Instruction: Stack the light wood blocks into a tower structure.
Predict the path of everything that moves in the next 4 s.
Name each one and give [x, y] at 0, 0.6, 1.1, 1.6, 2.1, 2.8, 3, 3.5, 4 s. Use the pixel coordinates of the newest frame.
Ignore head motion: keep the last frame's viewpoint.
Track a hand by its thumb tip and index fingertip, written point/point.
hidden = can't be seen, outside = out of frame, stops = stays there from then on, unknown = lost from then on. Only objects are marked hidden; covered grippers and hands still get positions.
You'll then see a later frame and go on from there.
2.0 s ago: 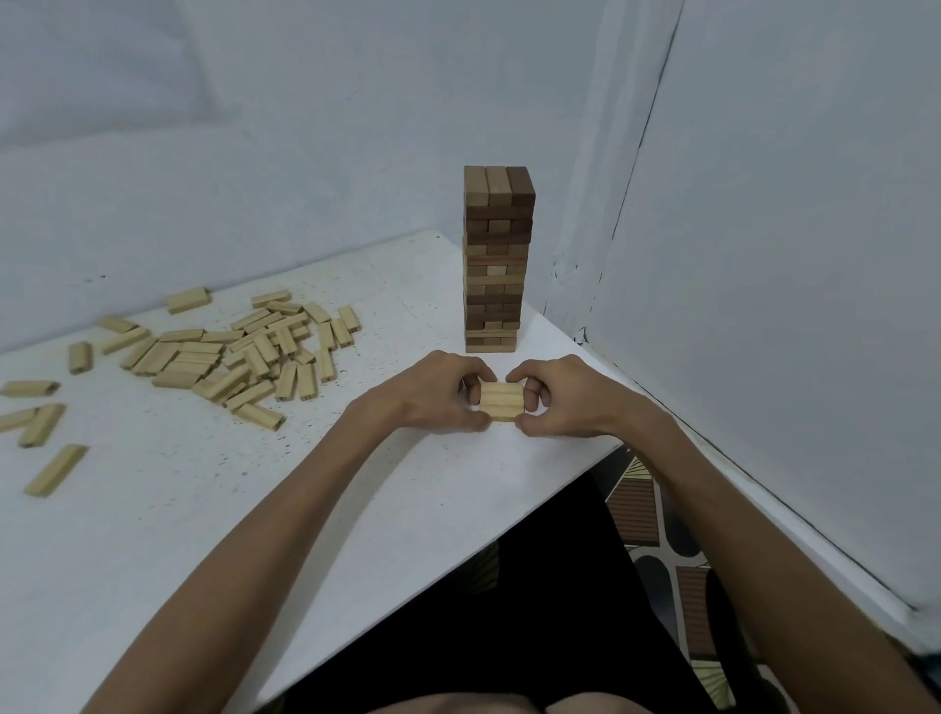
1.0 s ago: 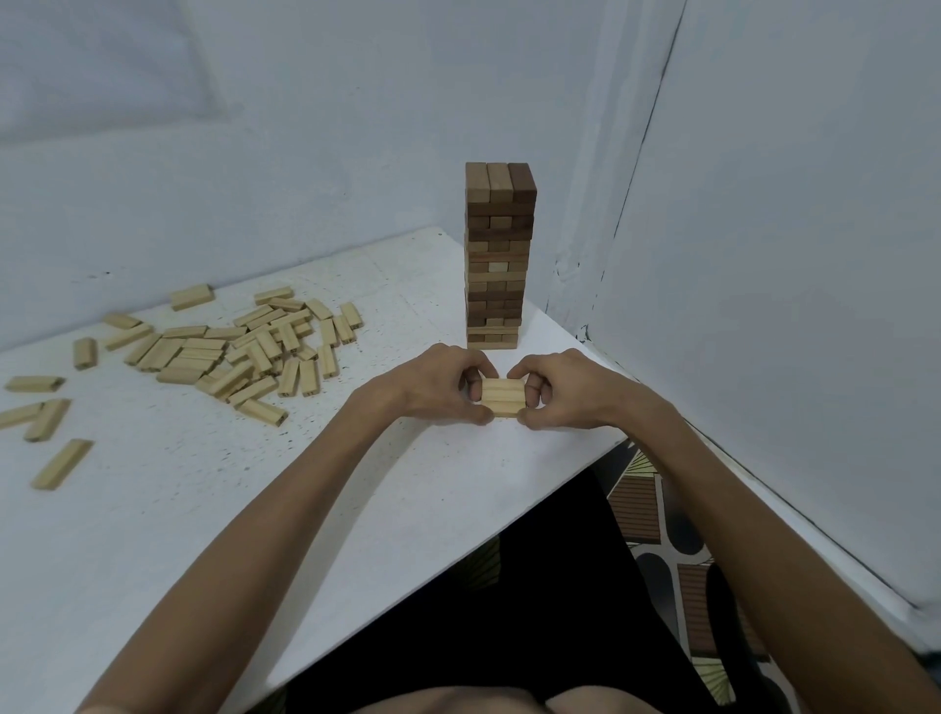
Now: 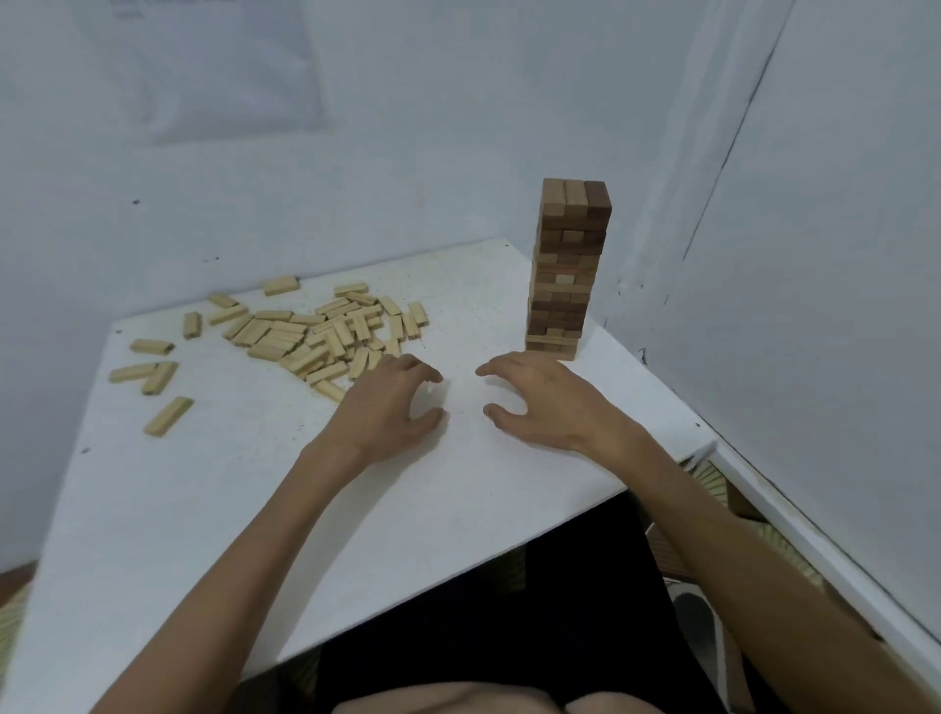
pair of light wood blocks: [365, 361] [365, 361] [374, 364] [408, 387] [419, 461] stops
light wood block: [331, 390] [338, 380] [344, 372] [358, 375] [399, 423] [398, 477] [391, 478] [394, 468] [394, 464]
left hand: [439, 406]/[438, 375] [359, 390]/[354, 365] [344, 385]/[335, 393] [348, 384]/[348, 382] [381, 432]/[390, 426] [398, 503]/[386, 429] [408, 509]/[395, 437] [397, 491]/[397, 439] [412, 485]/[407, 439]
right hand: [488, 402]/[480, 366] [395, 380]/[396, 351] [376, 374]/[389, 363] [423, 399]/[423, 381] [441, 476]/[426, 427] [447, 477]/[432, 426] [440, 481]/[426, 431] [425, 487]/[425, 433] [425, 485]/[419, 435]

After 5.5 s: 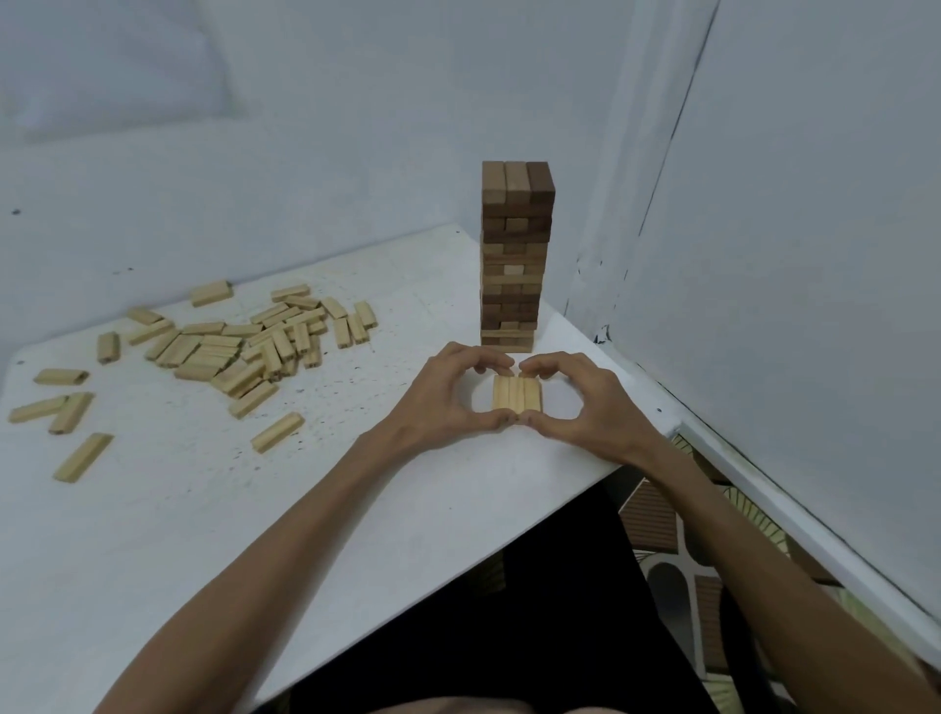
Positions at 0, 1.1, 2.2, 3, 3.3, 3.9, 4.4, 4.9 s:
light wood block: [276, 431] [276, 431] [276, 431] [276, 431] [276, 431] [276, 431] [276, 431] [273, 399]
left hand: [510, 415]/[507, 362] [503, 425]/[502, 359] [504, 423]/[502, 364] [507, 428]/[503, 360] [500, 433]/[488, 356] [376, 437]/[368, 396] [287, 434]/[282, 398] [283, 402]/[294, 396]
right hand: [527, 419]/[528, 368] [522, 426]/[525, 362] [521, 425]/[525, 365] [522, 431]/[526, 367] [511, 425]/[516, 367] [415, 422]/[407, 376] [350, 415]/[349, 383] [333, 356]/[355, 335]

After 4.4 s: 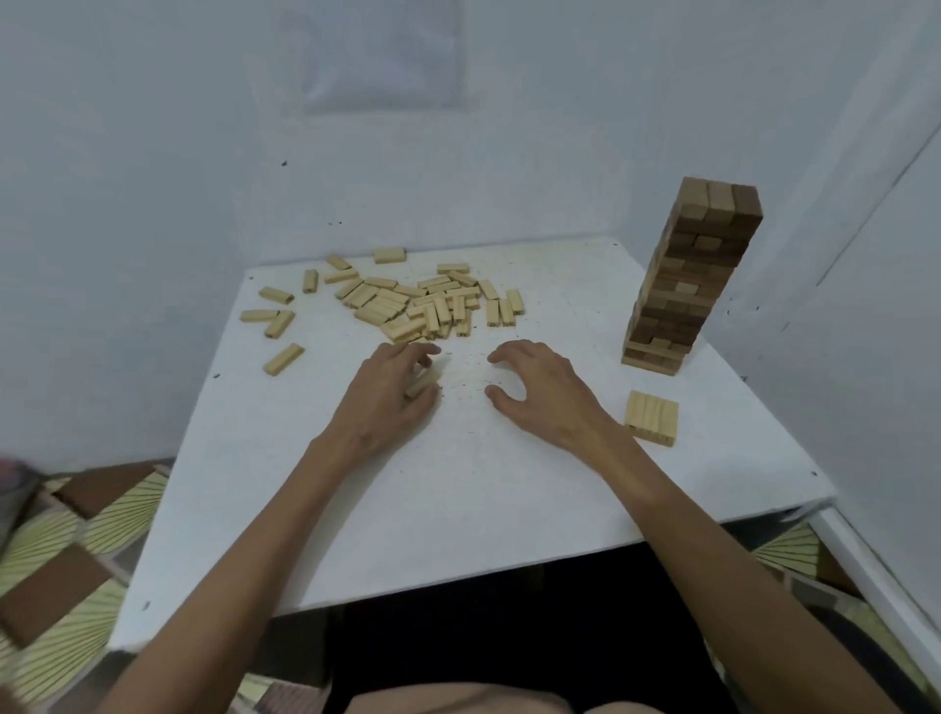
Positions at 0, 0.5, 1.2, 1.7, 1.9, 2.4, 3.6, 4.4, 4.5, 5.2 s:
pair of light wood blocks: [500, 312] [498, 310] [500, 343] [500, 436] [500, 439] [488, 430] [484, 424] [484, 426] [485, 426] [561, 403]
light wood block: [419, 384] [428, 355] [425, 370] [458, 399] [477, 406] [480, 406] [483, 405] [487, 405] [486, 406] [563, 382]
left hand: [436, 386]/[437, 354] [436, 358]/[445, 356] [433, 373]/[447, 370] [448, 404]/[470, 387] [470, 413]/[486, 394] [458, 411]/[473, 400] [476, 434]/[479, 396] [469, 442]/[466, 420] [471, 443]/[467, 421] [544, 419]/[550, 388]
right hand: [491, 385]/[494, 357] [482, 331]/[504, 317] [501, 353]/[512, 339] [505, 453]/[510, 411] [506, 456]/[509, 408] [498, 444]/[500, 388] [494, 431]/[482, 396] [494, 435]/[485, 391] [497, 436]/[489, 403] [573, 421]/[570, 390]

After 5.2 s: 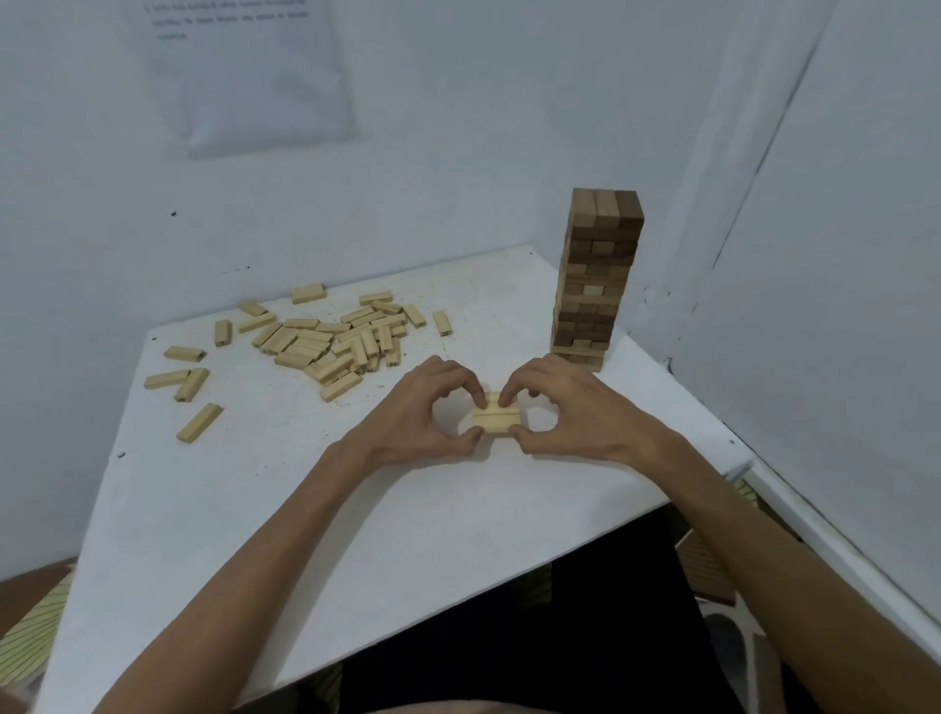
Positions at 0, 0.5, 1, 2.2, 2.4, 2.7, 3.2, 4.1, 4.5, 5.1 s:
pair of light wood blocks: [497, 418] [568, 410] [585, 412] stops
light wood block: [496, 397] [567, 388] [583, 391] stops
left hand: [483, 437]/[484, 405] [551, 424]/[553, 395] [567, 427]/[569, 397] [571, 428]/[571, 401] [572, 427]/[571, 399] [568, 427]/[572, 388] [560, 430]/[560, 376] [393, 385]/[388, 363] [393, 355]/[385, 330] [409, 356]/[393, 344]
right hand: [511, 434]/[504, 404] [584, 426]/[577, 396] [599, 430]/[592, 399] [600, 433]/[595, 403] [600, 431]/[596, 402] [601, 433]/[596, 388] [584, 439]/[587, 384] [440, 402]/[439, 367] [438, 345]/[444, 330] [457, 332]/[455, 328]

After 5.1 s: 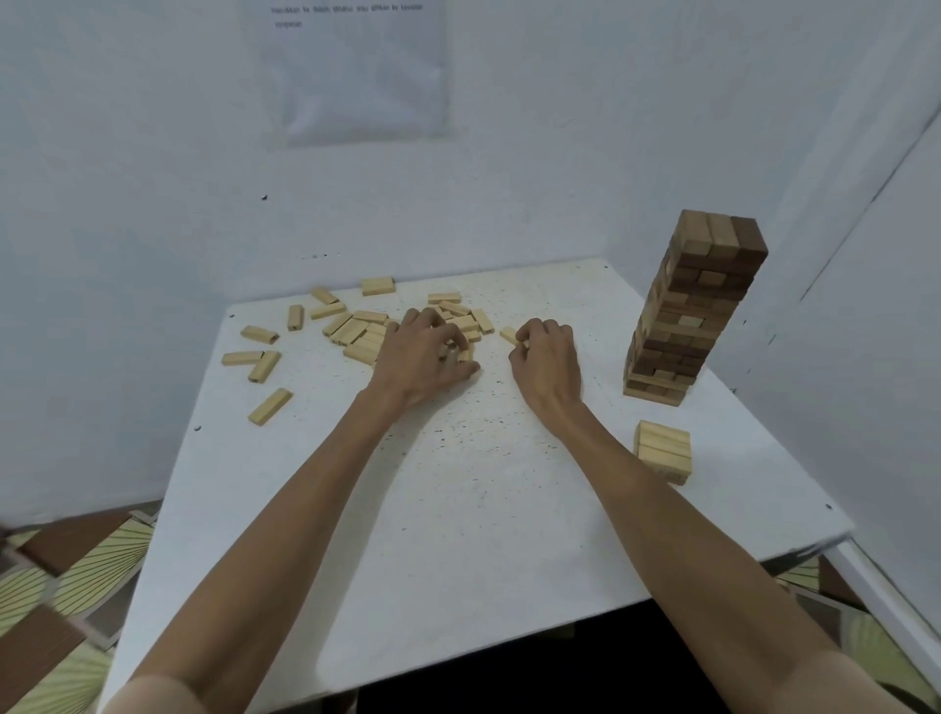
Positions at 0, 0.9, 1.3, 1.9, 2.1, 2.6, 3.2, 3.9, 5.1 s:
light wood block: [510, 337] [517, 365] [510, 450] [505, 476] [501, 469] [508, 459] [507, 454] [537, 454] [686, 444]
pair of light wood blocks: [460, 350] [476, 354] [476, 418] [481, 447] [485, 450] [483, 459] [484, 453] [512, 452] [658, 437]
left hand: [476, 364]/[460, 350] [458, 367]/[467, 353] [457, 439]/[465, 419] [457, 446]/[468, 441] [447, 457]/[470, 453] [474, 485]/[468, 419] [482, 475]/[482, 428] [518, 474]/[518, 445] [660, 462]/[663, 403]
right hand: [526, 345]/[524, 339] [533, 377]/[531, 367] [530, 463]/[522, 453] [524, 484]/[515, 475] [519, 473]/[510, 465] [510, 482]/[502, 427] [499, 477]/[499, 431] [529, 470]/[527, 441] [673, 465]/[677, 412]

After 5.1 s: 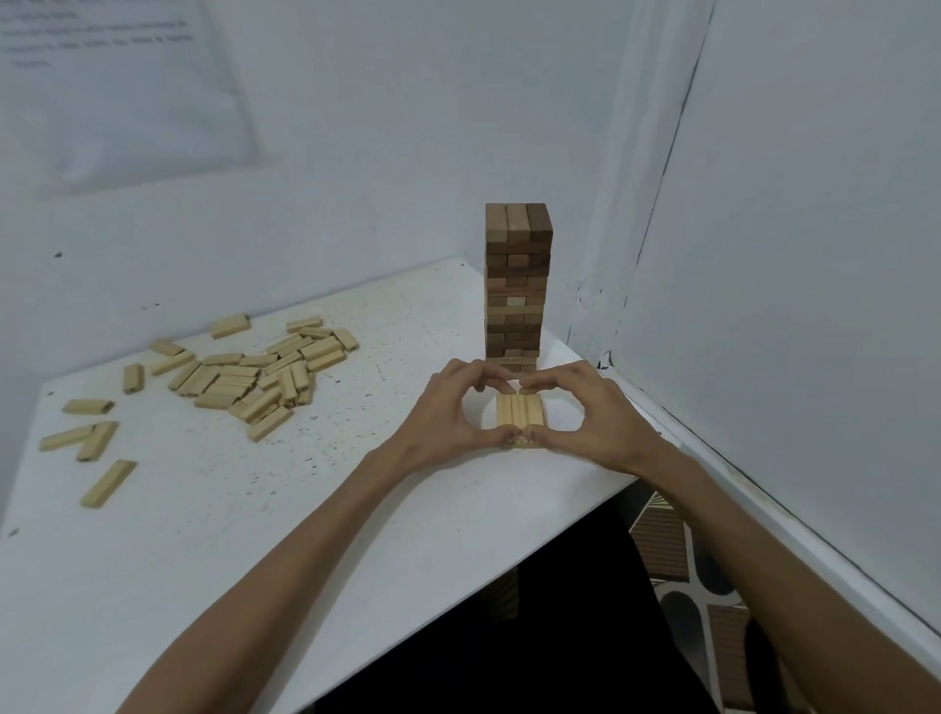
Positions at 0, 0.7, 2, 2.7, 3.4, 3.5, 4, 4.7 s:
pair of light wood blocks: hidden hidden hidden hidden [287, 382] [287, 380] [298, 388] [336, 511]
light wood block: [269, 423] [269, 423] [269, 423] [256, 419] [243, 416] [241, 419] [231, 434] [315, 489]
left hand: [517, 433]/[511, 379] [519, 431]/[512, 381] [463, 425]/[463, 393] [300, 434]/[295, 406] [256, 409]/[254, 410] [255, 410]/[251, 412] [247, 426]/[246, 421] [302, 502]/[304, 490]
right hand: [528, 432]/[523, 384] [528, 434]/[524, 384] [510, 428]/[506, 385] [359, 424]/[350, 381] [293, 394]/[293, 383] [283, 395]/[294, 383] [301, 391]/[308, 380] [347, 527]/[330, 480]

